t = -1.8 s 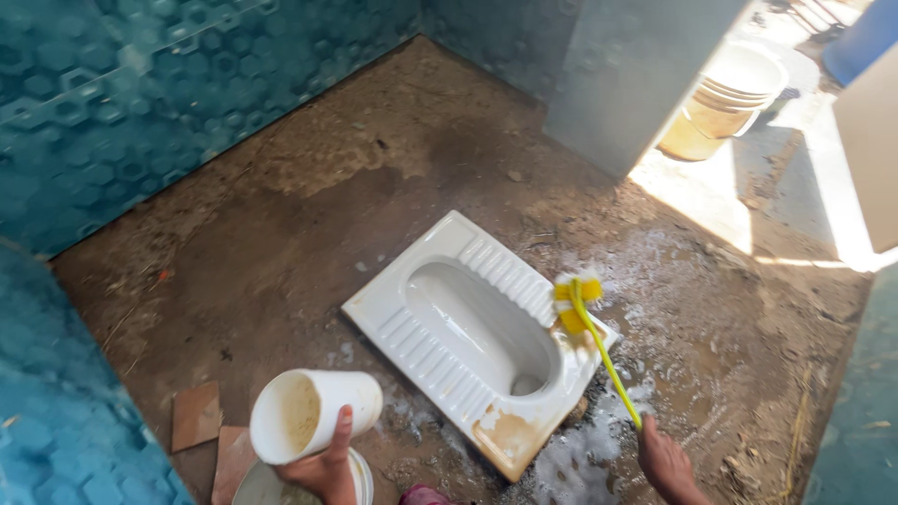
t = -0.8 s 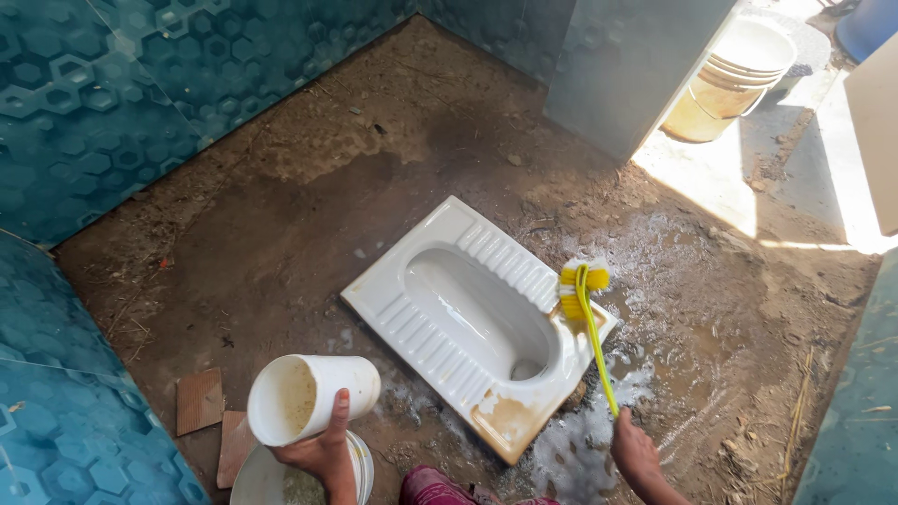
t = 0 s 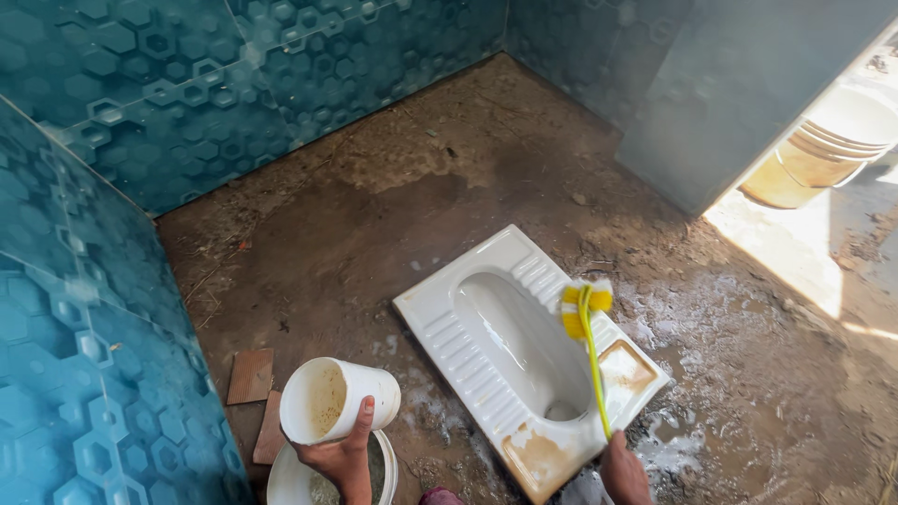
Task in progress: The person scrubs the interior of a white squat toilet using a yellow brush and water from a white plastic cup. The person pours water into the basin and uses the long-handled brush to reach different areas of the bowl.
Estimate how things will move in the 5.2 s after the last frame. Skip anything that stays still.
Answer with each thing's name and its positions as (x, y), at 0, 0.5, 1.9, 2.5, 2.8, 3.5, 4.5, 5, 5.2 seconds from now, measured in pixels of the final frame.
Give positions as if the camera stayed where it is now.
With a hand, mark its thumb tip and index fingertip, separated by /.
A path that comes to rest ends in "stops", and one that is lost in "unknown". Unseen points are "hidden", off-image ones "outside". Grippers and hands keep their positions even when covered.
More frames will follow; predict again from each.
yellow long-handled toilet brush: (593, 359) (495, 307) (462, 337) (533, 373) (510, 344) (500, 346) (532, 373) (513, 355) (513, 361)
white plastic cup: (340, 400) (362, 390) (348, 390) (340, 394) (343, 396) (361, 390) (465, 301) (433, 289) (441, 289)
left hand: (368, 400)/(306, 396) (392, 393)/(334, 383) (379, 392)/(319, 385) (371, 394)/(310, 388) (374, 398)/(315, 391) (391, 395)/(336, 384) (505, 303)/(437, 279) (463, 277)/(394, 270) (474, 280)/(406, 270)
right hand: (608, 443)/(614, 430) (529, 384)/(529, 370) (512, 394)/(522, 390) (588, 443)/(594, 430) (544, 404)/(545, 387) (548, 414)/(544, 389) (578, 433)/(574, 412) (547, 406)/(545, 402) (558, 414)/(550, 399)

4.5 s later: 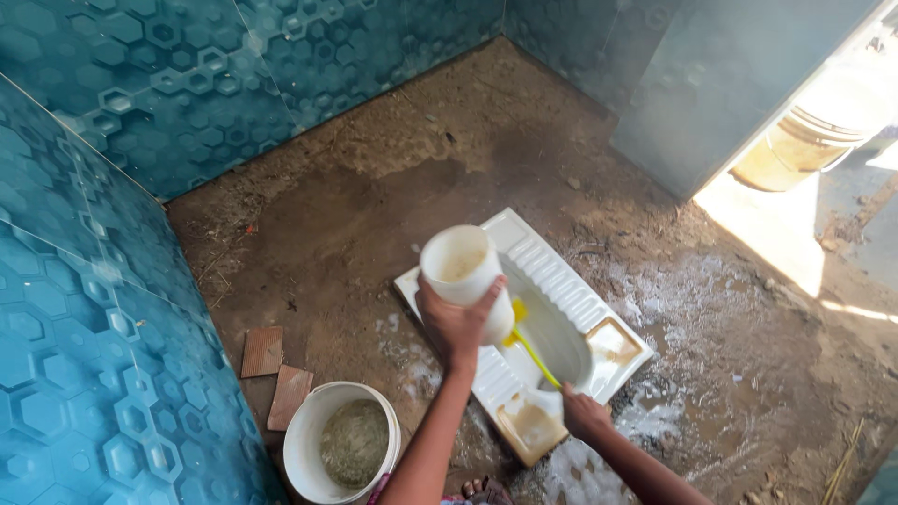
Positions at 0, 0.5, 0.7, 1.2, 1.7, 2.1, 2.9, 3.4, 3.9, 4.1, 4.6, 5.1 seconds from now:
yellow long-handled toilet brush: (529, 351) (512, 334) (512, 340) (541, 358) (503, 322) (548, 359) (502, 329) (495, 320) (512, 345) (519, 345) (490, 319) (511, 337)
white plastic cup: (467, 281) (439, 269) (445, 269) (440, 267) (465, 272) (457, 282) (444, 282) stops
left hand: (504, 282)/(442, 260) (466, 258)/(403, 252) (476, 261)/(414, 252) (473, 260)/(408, 252) (504, 281)/(441, 259) (489, 294)/(433, 267) (477, 283)/(419, 268) (475, 286)/(419, 270) (482, 287)/(426, 266) (474, 290)/(419, 271) (478, 294)/(423, 272) (478, 297)/(424, 274)
right hand: (571, 405)/(568, 387) (543, 382)/(541, 378) (553, 389)/(545, 375) (591, 400)/(580, 388) (537, 358)/(533, 340) (592, 419)/(595, 410) (535, 380)/(535, 369) (526, 369)/(526, 365) (555, 409)/(550, 398) (558, 406)/(557, 398) (517, 367)/(517, 355) (547, 389)/(543, 385)

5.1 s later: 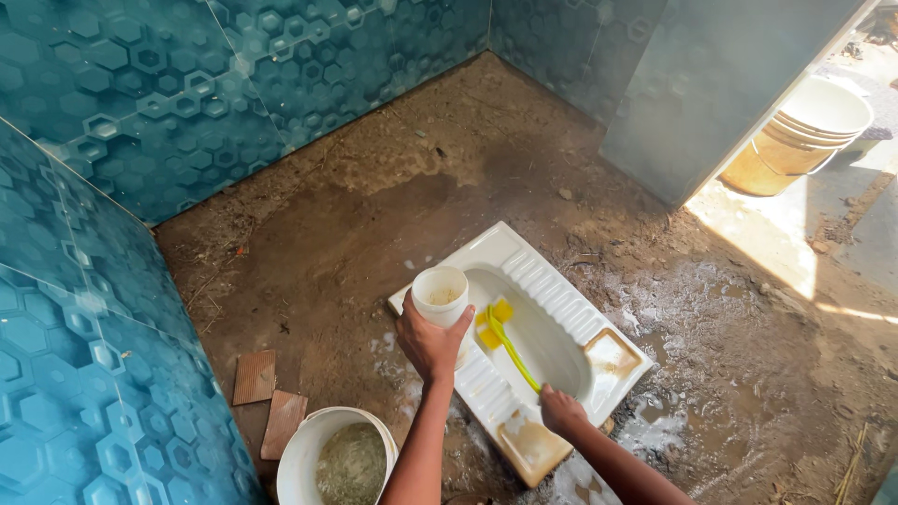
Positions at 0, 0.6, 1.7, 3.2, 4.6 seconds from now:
yellow long-handled toilet brush: (509, 348) (499, 344) (517, 358) (484, 319) (531, 341)
white plastic cup: (441, 300) (442, 297) (435, 295) (431, 295) (422, 298)
left hand: (473, 311)/(418, 289) (472, 307)/(418, 286) (467, 302)/(410, 287) (463, 303)/(406, 288) (454, 300)/(395, 294)
right hand: (547, 400)/(543, 396) (542, 396)/(540, 391) (569, 410)/(562, 399) (512, 355)/(515, 358) (574, 404)/(579, 403)

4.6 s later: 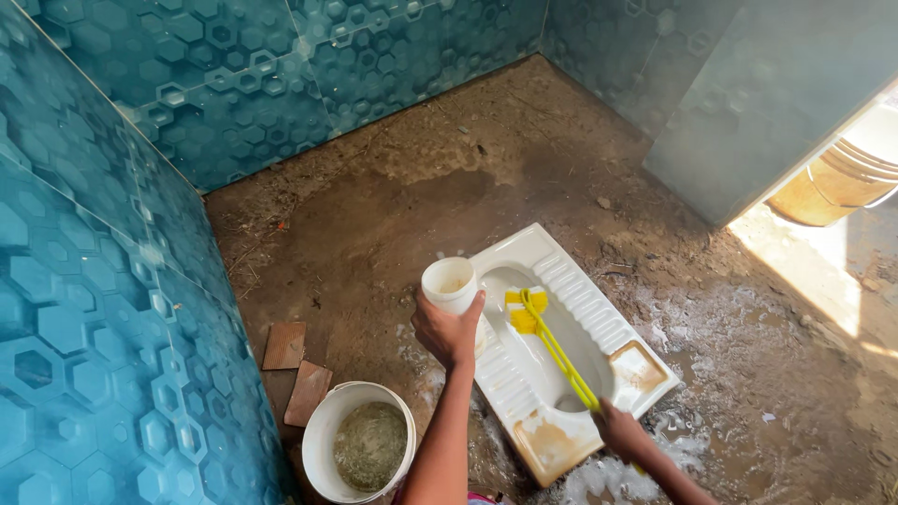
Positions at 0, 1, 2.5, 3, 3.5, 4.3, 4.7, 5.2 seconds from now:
yellow long-handled toilet brush: (553, 345) (576, 296) (525, 365) (567, 391) (510, 323) (571, 343) (564, 419) (510, 331)
white plastic cup: (452, 290) (437, 293) (436, 294) (437, 290) (441, 282) (425, 264) (425, 240) (431, 245)
left hand: (484, 296)/(426, 284) (470, 296)/(408, 292) (468, 295)/(409, 291) (469, 293)/(409, 287) (471, 292)/(415, 274) (457, 266)/(400, 262) (453, 238)/(394, 237) (461, 246)/(395, 247)
right hand: (592, 412)/(597, 412) (608, 353)/(613, 349) (593, 430)/(592, 418) (610, 440)/(598, 406) (560, 375)/(539, 348) (615, 364)/(586, 345) (588, 436)/(585, 436) (535, 380)/(530, 351)

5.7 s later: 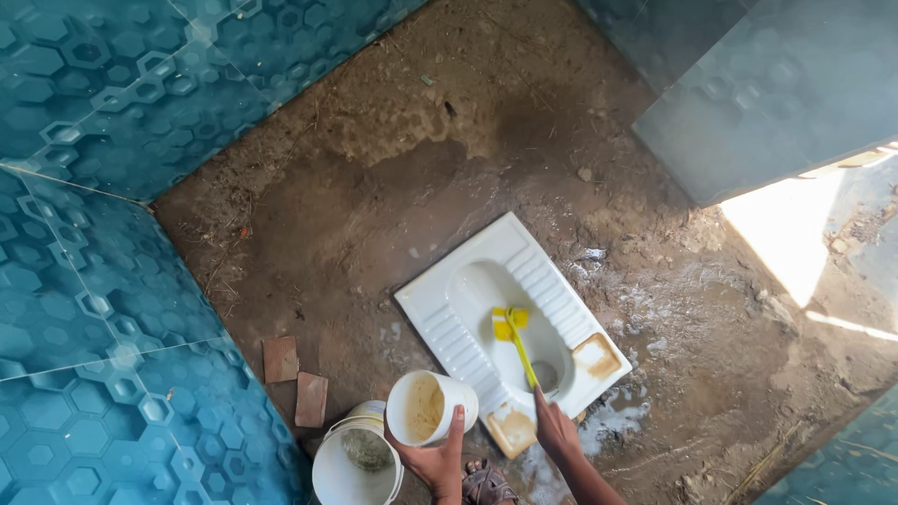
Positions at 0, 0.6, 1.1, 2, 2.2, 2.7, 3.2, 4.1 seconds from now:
yellow long-handled toilet brush: (522, 352) (480, 323) (522, 380) (501, 354) (489, 335) (529, 402) (508, 384) (553, 319)
white plastic cup: (431, 408) (437, 420) (416, 409) (416, 434) (415, 444) (424, 452) (424, 456) (447, 456)
left hand: (460, 411)/(391, 409) (466, 425)/(395, 422) (443, 410)/(376, 412) (443, 434)/(376, 441) (443, 443)/(375, 452) (453, 454)/(383, 456) (454, 457)/(383, 461) (476, 462)/(404, 456)
right hand: (547, 419)/(538, 379) (501, 366)/(494, 342) (551, 435)/(538, 403) (519, 396)/(512, 371) (511, 380)/(502, 353) (539, 448)/(541, 422) (526, 436)/(523, 401) (572, 395)/(569, 359)

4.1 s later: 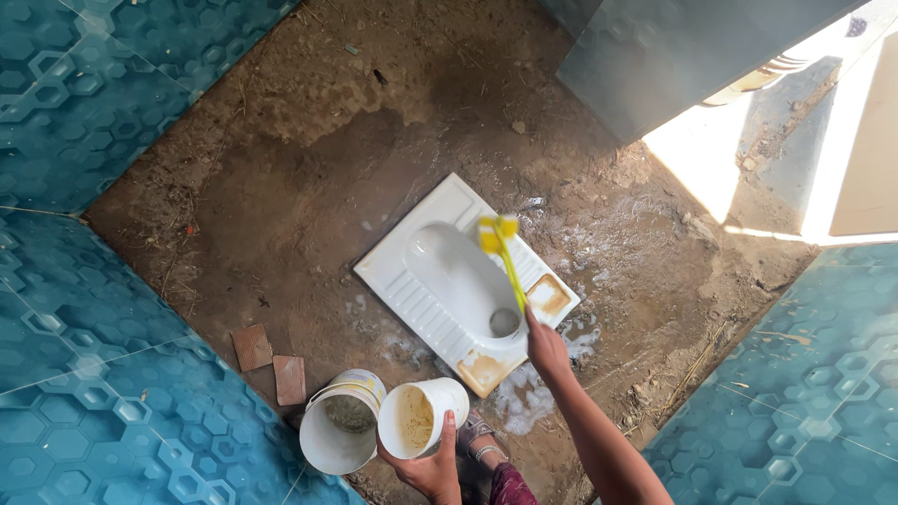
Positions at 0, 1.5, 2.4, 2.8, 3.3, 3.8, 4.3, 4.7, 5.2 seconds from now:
yellow long-handled toilet brush: (509, 267) (506, 282) (411, 293) (462, 356) (417, 291) (449, 262) (465, 245) (443, 264) (432, 303)
white plastic cup: (422, 415) (378, 425) (360, 421) (368, 431) (365, 435) (369, 434) (372, 431) (380, 429) (380, 442)
left hand: (449, 416)/(382, 423) (407, 418)/(339, 440) (388, 414)/(323, 437) (397, 423)/(331, 447) (394, 427)/(331, 451) (399, 426)/(336, 447) (402, 423)/(338, 443) (410, 424)/(344, 440) (409, 434)/(342, 452)
right hand: (534, 334)/(528, 302) (497, 352)/(507, 344) (455, 336)/(451, 319) (525, 406)/(512, 381) (464, 334)/(459, 319) (491, 321)/(481, 290) (502, 303)/(494, 271) (503, 312)/(485, 287) (486, 348)/(472, 321)

